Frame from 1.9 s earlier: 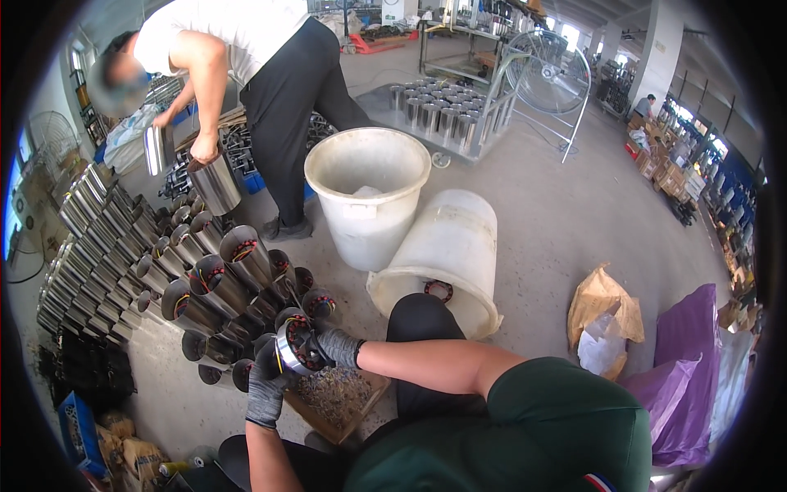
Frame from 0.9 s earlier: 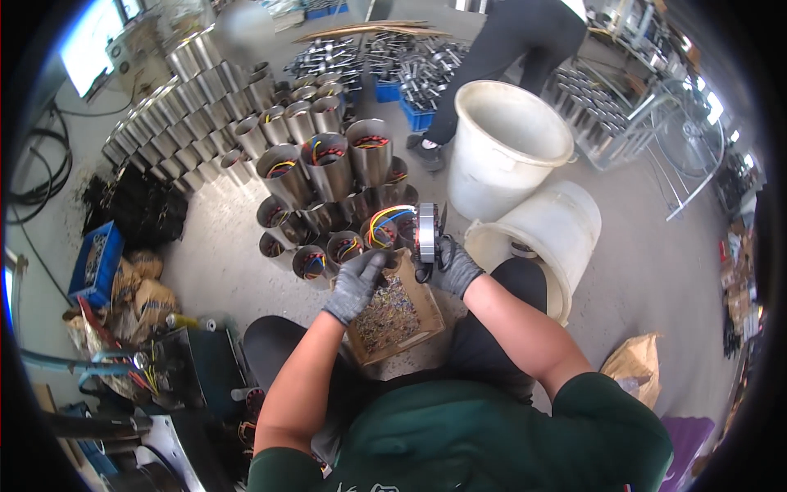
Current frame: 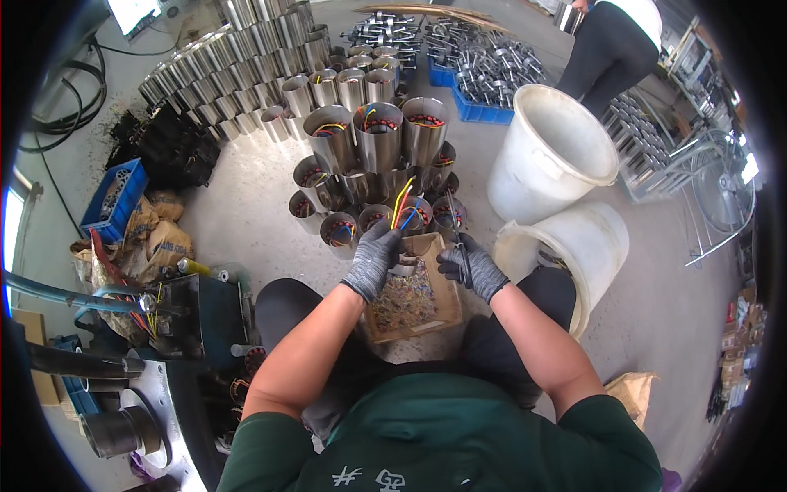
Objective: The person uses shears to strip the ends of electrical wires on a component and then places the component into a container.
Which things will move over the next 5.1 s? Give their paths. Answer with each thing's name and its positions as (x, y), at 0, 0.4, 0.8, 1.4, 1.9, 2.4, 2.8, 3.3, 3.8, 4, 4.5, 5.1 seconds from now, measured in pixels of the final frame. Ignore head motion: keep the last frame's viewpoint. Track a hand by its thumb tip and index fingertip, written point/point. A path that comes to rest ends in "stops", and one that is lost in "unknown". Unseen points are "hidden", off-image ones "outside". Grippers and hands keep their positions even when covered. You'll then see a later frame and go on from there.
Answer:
black-handled shears: (460, 240) (432, 263) (436, 266) (439, 264) (433, 272) (436, 274) (437, 263) (445, 265) (456, 242) (461, 234) (472, 227) (555, 213)
ring stator with coloured wires: (401, 262) (387, 267) (387, 270) (384, 272) (387, 275) (387, 278) (386, 281) (389, 287) (311, 241) (229, 266) (238, 397) hidden
left hand: (397, 229)/(403, 223) (385, 240)/(388, 230) (390, 247)/(394, 245) (389, 244)/(391, 238) (396, 254)/(401, 246) (398, 256)/(400, 250) (393, 261)/(396, 253) (392, 269)/(394, 260) (285, 212)/(291, 207) (230, 261)/(236, 252) (223, 376)/(220, 374) (235, 327)/(231, 319)
right hand: (450, 248)/(446, 241) (431, 259)/(423, 266) (431, 262)/(425, 269) (433, 272)/(427, 268) (424, 272)/(419, 276) (430, 276)/(432, 287) (433, 258)/(430, 262) (439, 265)/(447, 280) (452, 253)/(449, 252) (460, 238)/(460, 248) (469, 230)/(462, 227) (540, 219)/(546, 194)

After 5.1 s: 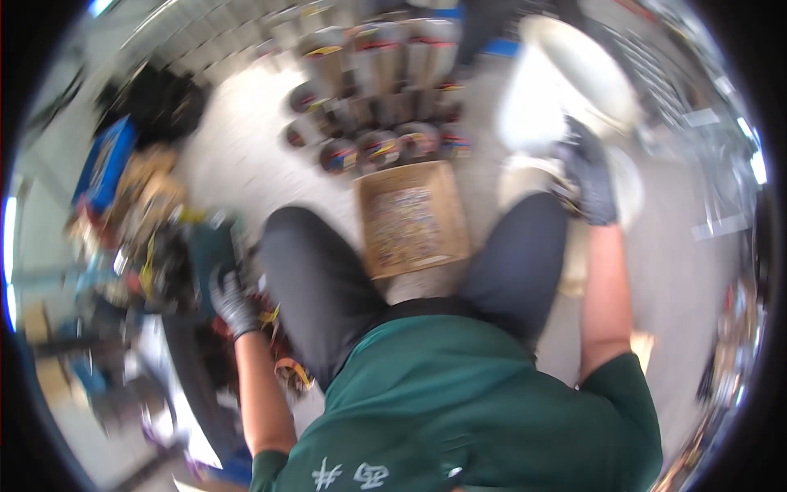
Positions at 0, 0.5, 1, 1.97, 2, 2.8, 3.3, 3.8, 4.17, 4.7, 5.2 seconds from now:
black-handled shears: (571, 145) (524, 241) (531, 224) (519, 149) (524, 143) (483, 152) (487, 153) (472, 165) (486, 163) (437, 214) (442, 194)
ring stator with coloured wires: hidden (555, 216) (548, 219) (509, 172) (513, 168) (443, 186) (446, 181) (437, 192) (445, 184) (405, 217) (368, 225)
left hand: (227, 273)/(224, 265) (371, 132)/(373, 126) (392, 182)/(394, 177) (406, 156)/(409, 152) (414, 155)/(416, 150) (436, 171)/(434, 147) (425, 171)/(430, 155) (419, 166)/(419, 152) (400, 143)/(413, 155) (399, 164)/(407, 163) (395, 172)/(401, 168)
right hand: (555, 149)/(561, 124) (521, 249)/(531, 246) (543, 218)/(545, 220) (506, 155)/(507, 152) (513, 148)/(517, 142) (474, 153)/(456, 148) (459, 157)/(452, 153) (449, 161)/(442, 163) (471, 158)/(460, 163) (419, 210)/(426, 212) (427, 196)/(430, 185)

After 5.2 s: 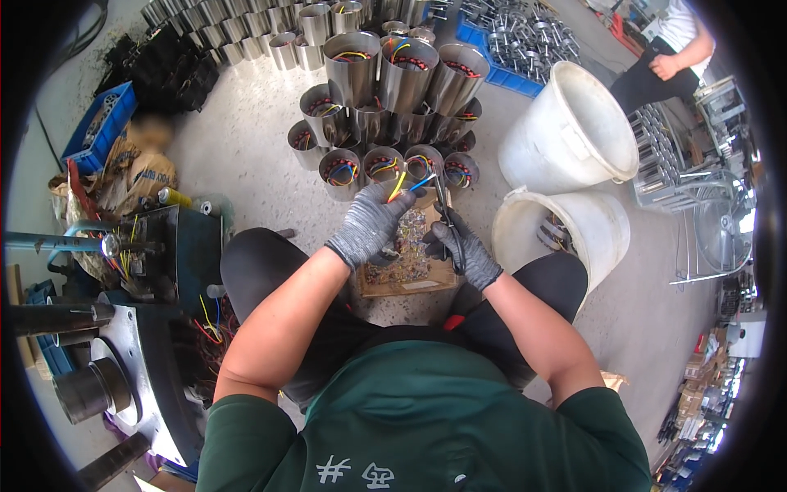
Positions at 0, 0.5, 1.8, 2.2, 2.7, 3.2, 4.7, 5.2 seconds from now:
black-handled shears: (449, 224) (439, 226) (446, 240) (443, 241) (441, 242) (446, 248) (461, 231) (476, 194)
ring stator with coloured wires: (384, 250) (388, 250) (379, 257) (385, 255) (396, 243) (393, 247) (373, 211) hidden
left hand: (415, 197)/(418, 194) (417, 213)/(415, 200) (411, 227)/(400, 224) (415, 230)/(407, 226) (415, 210)/(413, 209) (416, 218)/(409, 215) (340, 154)/(346, 156) (215, 226)/(222, 217)
right hand: (436, 224)/(436, 212) (431, 238)/(424, 225) (432, 251)/(430, 229) (437, 242)/(434, 247) (442, 235)/(426, 243) (439, 247)/(431, 253) (443, 228)/(441, 231) (465, 198)/(462, 204)

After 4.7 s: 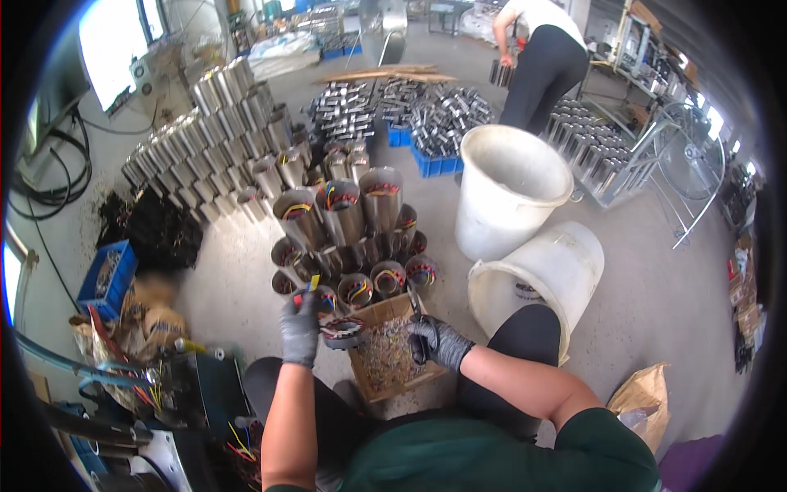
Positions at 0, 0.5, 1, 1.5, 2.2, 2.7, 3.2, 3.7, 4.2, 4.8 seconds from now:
black-handled shears: (419, 323) (418, 290) (420, 301) (429, 300) (436, 296) (430, 295) (473, 261) (510, 342) hidden hidden
ring stator with coloured wires: (342, 332) hidden hidden hidden (323, 441) (249, 433) hidden hidden hidden hidden
left hand: (302, 296)/(307, 296) (225, 368)/(229, 360) (309, 386)/(310, 383) (344, 440)/(339, 437) (324, 445)/(329, 446) (258, 431)/(271, 429) (235, 352)/(239, 345) (330, 278)/(338, 275) (347, 288)/(346, 292) (344, 294)/(343, 299)
right hand: (403, 327)/(403, 330) (409, 297)/(409, 303) (411, 297)/(412, 303) (425, 298)/(426, 303) (429, 295)/(433, 297) (421, 292)/(423, 294) (466, 272)/(469, 250) (500, 338)/(508, 343) (524, 301)/(519, 300) (515, 304)/(513, 300)

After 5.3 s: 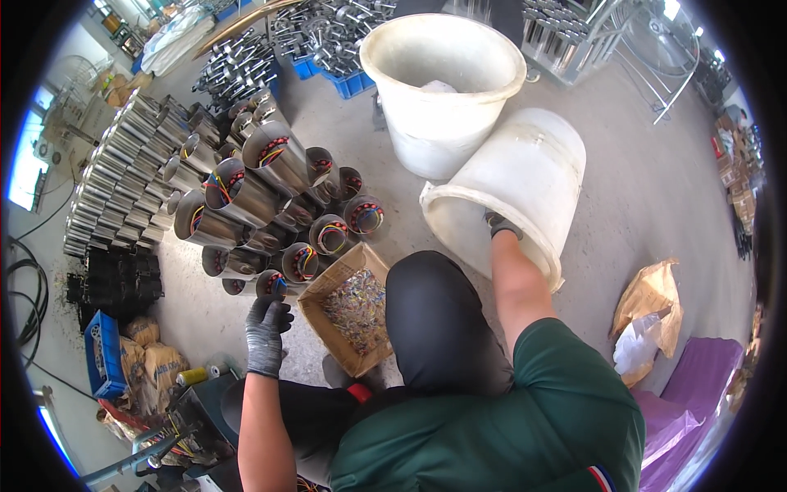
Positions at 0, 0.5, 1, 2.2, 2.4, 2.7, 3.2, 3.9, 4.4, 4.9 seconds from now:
black-handled shears: hidden hidden (379, 214) (347, 243) (358, 239) (371, 239) (356, 240) (372, 272) (343, 306) (360, 328)
ring stator with coloured wires: hidden hidden (394, 232) (328, 265) (337, 261) (343, 257) (333, 264) (304, 338) (307, 339) (305, 346)
left hand: (276, 303)/(279, 298) (282, 293)/(286, 288) (305, 274)/(305, 269) (311, 292)/(316, 276) (310, 291)/(312, 288) (312, 294)/(302, 280) (273, 281)/(283, 274) (294, 307)/(295, 299) (291, 324)/(296, 317) (299, 320)/(302, 308)
right hand: (507, 207)/(504, 203) (467, 251)/(461, 252) (375, 240)/(380, 241) (343, 256)/(338, 262) (341, 250)/(334, 245) (353, 255)/(345, 243) (341, 260)/(331, 240) (363, 290)/(363, 277) (339, 320)/(337, 308) (354, 334)/(352, 336)

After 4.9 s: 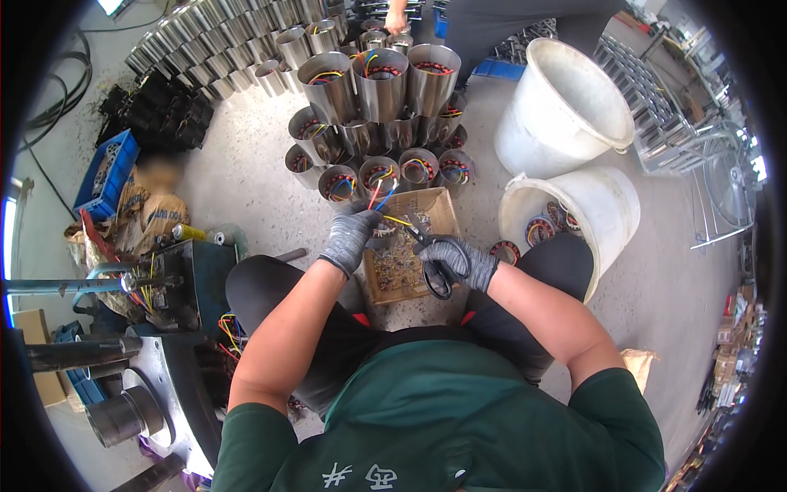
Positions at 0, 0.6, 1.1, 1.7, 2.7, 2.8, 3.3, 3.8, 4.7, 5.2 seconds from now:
black-handled shears: (430, 252) (423, 241) (431, 240) (433, 247) (433, 248) (440, 246) (455, 217) (460, 219) (472, 224) (488, 178)
ring stator with coloured wires: (368, 244) (375, 248) (381, 245) (391, 245) (396, 256) (397, 255) (300, 201) (239, 369) (287, 369) hidden
left hand: (380, 215)/(385, 208) (387, 227)/(390, 215) (390, 212)/(394, 210) (398, 223)/(397, 215) (406, 235)/(402, 229) (407, 235)/(405, 227) (247, 184)/(255, 176) (207, 339)/(207, 332) (292, 374)/(290, 371) (255, 312)/(255, 306)
right hand: (424, 254)/(416, 258) (416, 252)/(414, 245) (422, 243)/(419, 244) (423, 246)/(422, 255) (421, 252)/(420, 255) (428, 249)/(427, 253) (452, 227)/(450, 221) (457, 224)/(446, 220) (469, 230)/(462, 224) (484, 188)/(485, 181)

